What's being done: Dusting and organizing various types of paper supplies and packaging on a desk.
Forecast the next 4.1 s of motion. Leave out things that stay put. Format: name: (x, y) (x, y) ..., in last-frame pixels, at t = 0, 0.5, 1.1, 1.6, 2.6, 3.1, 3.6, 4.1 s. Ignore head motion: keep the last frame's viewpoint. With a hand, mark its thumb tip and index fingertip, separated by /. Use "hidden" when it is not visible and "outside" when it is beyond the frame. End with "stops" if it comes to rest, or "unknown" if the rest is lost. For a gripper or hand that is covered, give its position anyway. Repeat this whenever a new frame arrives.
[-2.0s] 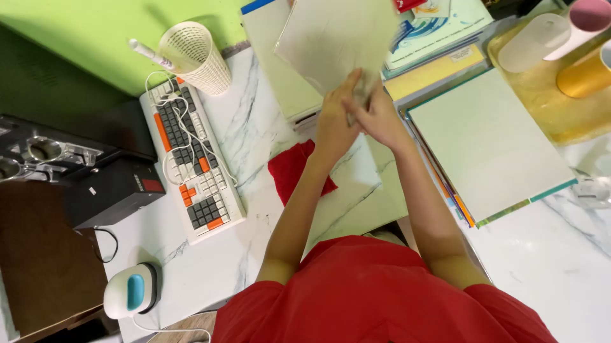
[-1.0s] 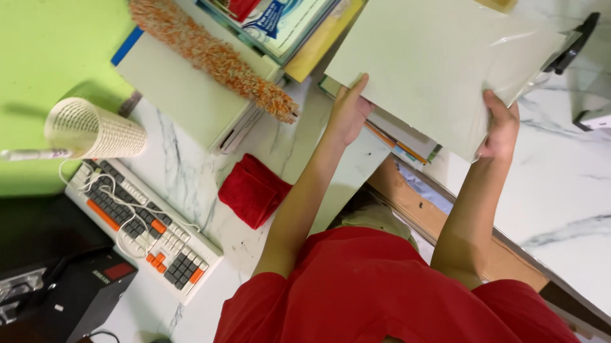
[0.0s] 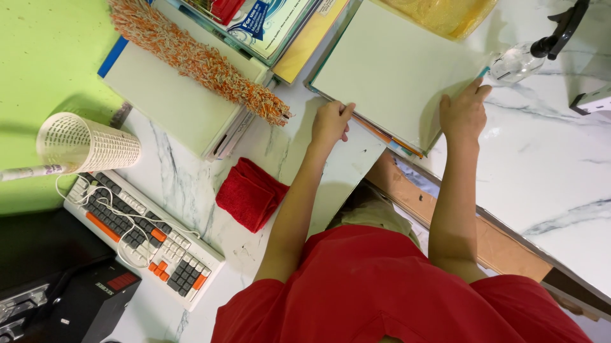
orange and white fluffy duster: (199, 59) (199, 59) (177, 139) (202, 115) (204, 78) (184, 87) (195, 82) (205, 54)
white paper pack in clear plastic: (396, 74) (387, 84) stops
white paper pack in clear plastic: (180, 95) (180, 95) (180, 95) (180, 95) (146, 116) (164, 132) (162, 133) (181, 103)
left hand: (355, 104)/(347, 122) (307, 115)/(308, 119) (206, 153)/(151, 145) (214, 143)/(161, 123) (148, 151)/(147, 135) (167, 170)/(161, 163) (165, 167)/(159, 157) (208, 154)/(183, 134)
right hand: (444, 99)/(484, 81) (307, 109)/(305, 86) (227, 146)/(209, 134) (249, 134)/(229, 118) (262, 112)/(243, 91) (229, 120)/(212, 105) (235, 109)/(217, 92) (189, 177)/(171, 126)

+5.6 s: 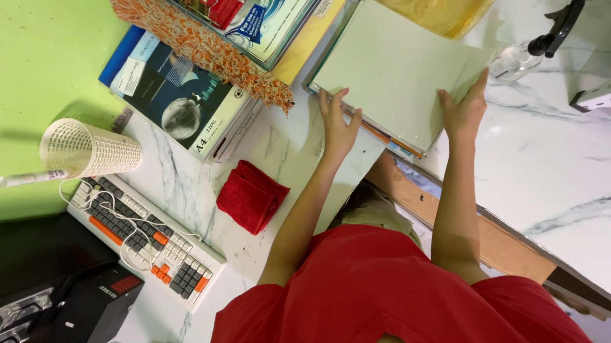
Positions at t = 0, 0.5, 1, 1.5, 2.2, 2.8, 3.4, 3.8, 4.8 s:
orange and white fluffy duster: (205, 48) (205, 48) (205, 48) (209, 71) (213, 67) (233, 62) (227, 57) (200, 99) (221, 67)
white paper pack in clear plastic: (399, 74) (403, 75) (398, 76) (360, 102) stops
dark blue A4 calling card paper pack: (177, 93) (177, 93) (177, 93) (177, 93) (177, 93) (197, 100) (197, 100) (144, 138) (181, 140)
left hand: (361, 110)/(349, 88) (343, 91)/(321, 68) (337, 96)/(321, 74) (211, 137)/(200, 126) (170, 167)/(153, 160) (225, 125)/(194, 113) (214, 148)/(200, 126) (146, 181)/(146, 167) (164, 186)/(157, 176)
right hand: (441, 93)/(486, 68) (455, 99)/(477, 76) (424, 100)/(453, 65) (249, 108)/(234, 80) (242, 105)/(236, 84) (277, 104)/(266, 83) (255, 99)/(239, 75) (250, 136)/(244, 136) (248, 104)/(238, 90)

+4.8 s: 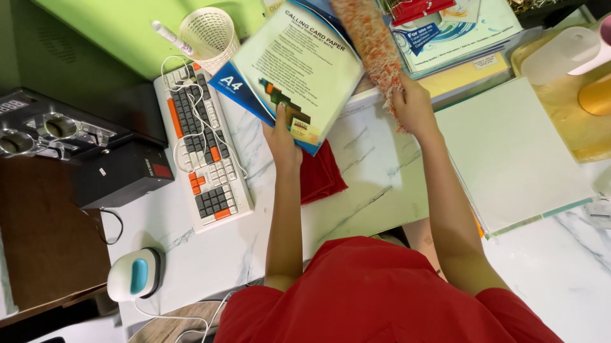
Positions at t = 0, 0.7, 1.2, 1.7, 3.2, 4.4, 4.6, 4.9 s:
orange and white fluffy duster: (370, 40) (344, 28) (326, 19) (326, 19) (326, 19) (342, 50) (356, 54) (340, 80)
dark blue A4 calling card paper pack: (291, 76) (342, 51) (434, 86) (521, 142) (550, 147) (525, 159) stops
left hand: (280, 106)/(276, 94) (352, 121)/(339, 89) (359, 85)/(352, 57) (429, 98)/(437, 80) (470, 130)/(456, 140) (328, 107)/(302, 92) (337, 101)/(313, 84) (343, 95)/(313, 75)
right hand: (396, 88)/(396, 70) (333, 131)/(351, 92) (462, 138)/(462, 129) (554, 199)/(556, 181) (538, 200)/(545, 227) (381, 101)/(374, 74) (380, 102)/(382, 78) (403, 141)/(394, 117)

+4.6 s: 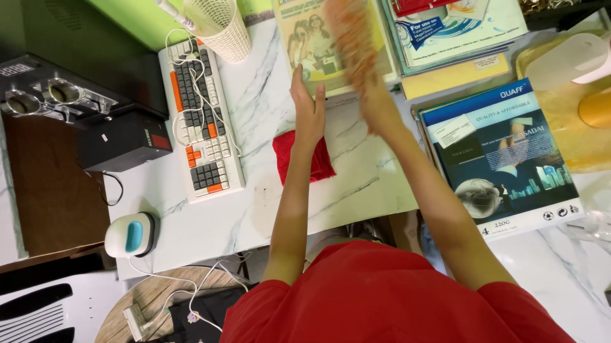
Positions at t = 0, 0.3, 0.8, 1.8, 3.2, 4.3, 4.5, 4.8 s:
orange and white fluffy duster: (353, 40) (334, 66) (395, 50) (286, 130) (290, 104) (362, 28) stops
yellow A4 laminating film pack: (327, 43) (327, 43) (335, 47) (272, 64) (266, 84) (345, 67) (370, 75) (428, 85)
left hand: (322, 84)/(299, 65) (326, 78)/(297, 55) (359, 91)/(345, 57) (260, 122)/(272, 109) (257, 134)/(255, 122) (364, 142)/(352, 98) (363, 135)/(354, 104) (351, 124)/(332, 101)
right hand: (367, 89)/(370, 65) (385, 131)/(378, 106) (414, 125)/(422, 92) (383, 161)/(362, 142) (371, 127)/(353, 112) (352, 118)/(380, 72) (398, 106)/(403, 92) (455, 135)/(457, 122)

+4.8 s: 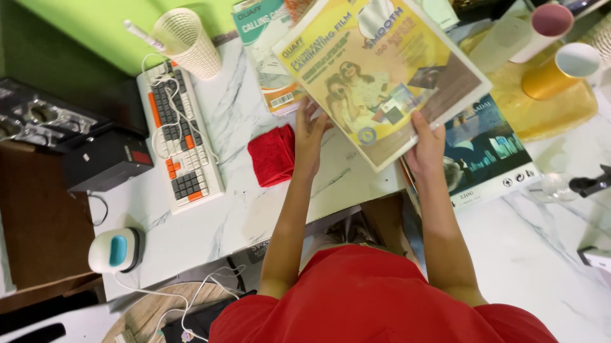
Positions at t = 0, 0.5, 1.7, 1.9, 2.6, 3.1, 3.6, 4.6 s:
orange and white fluffy duster: (297, 8) (297, 8) (297, 8) (322, 45) (313, 49) (356, 48) (397, 40) (279, 115)
yellow A4 laminating film pack: (382, 69) (495, 123) (470, 130) stops
teal and orange glitter calling card paper pack: (267, 57) (267, 57) (267, 57) (267, 57) (267, 57) (302, 50) (306, 50) (290, 72)
left hand: (321, 115)/(303, 98) (438, 130)/(439, 112) (359, 110)/(363, 100) (303, 105)/(298, 93) (292, 105)/(268, 87) (326, 94)/(312, 67) (314, 95)/(317, 70) (256, 119)/(266, 109)
right hand: (418, 114)/(419, 102) (525, 168)/(525, 157) (371, 114)/(380, 91) (331, 93)/(345, 59) (343, 107)/(332, 80) (386, 113)/(384, 83) (410, 103)/(415, 71) (356, 130)/(335, 116)

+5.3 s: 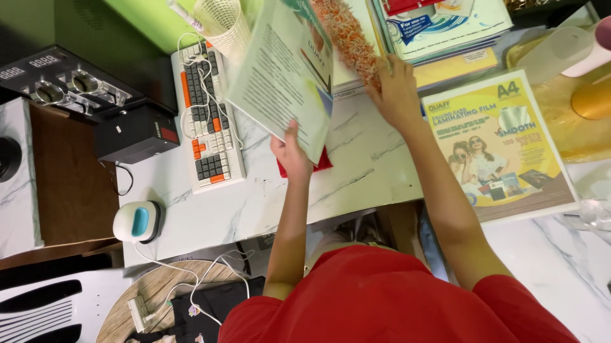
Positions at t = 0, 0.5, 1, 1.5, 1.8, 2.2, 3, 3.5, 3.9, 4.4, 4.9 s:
orange and white fluffy duster: (344, 33) (326, 7) (326, 7) (326, 7) (326, 7) (326, 7) (326, 7) (326, 7) (346, 23) (327, 19) (329, 26)
teal and orange glitter calling card paper pack: (286, 76) (392, 60) (423, 69) (406, 74) (419, 75) (491, 124) (507, 142) (497, 136) stops
left hand: (290, 124)/(290, 117) (395, 135)/(386, 89) (339, 60)/(322, 40) (340, 44)/(344, 42) (354, 46)/(356, 37) (437, 82)/(439, 75) (450, 119)/(442, 94) (438, 120)/(439, 110) (345, 82)/(341, 69) (321, 86)/(297, 65) (321, 86)/(300, 68)
right hand: (371, 87)/(382, 57) (398, 101)/(398, 83) (447, 118)/(445, 108) (432, 125)/(425, 117) (446, 132)/(437, 122) (532, 174)/(538, 166) (523, 198)/(576, 195) (447, 147)/(475, 120) (362, 88)/(374, 53) (370, 67)/(363, 44) (372, 79)/(365, 70)

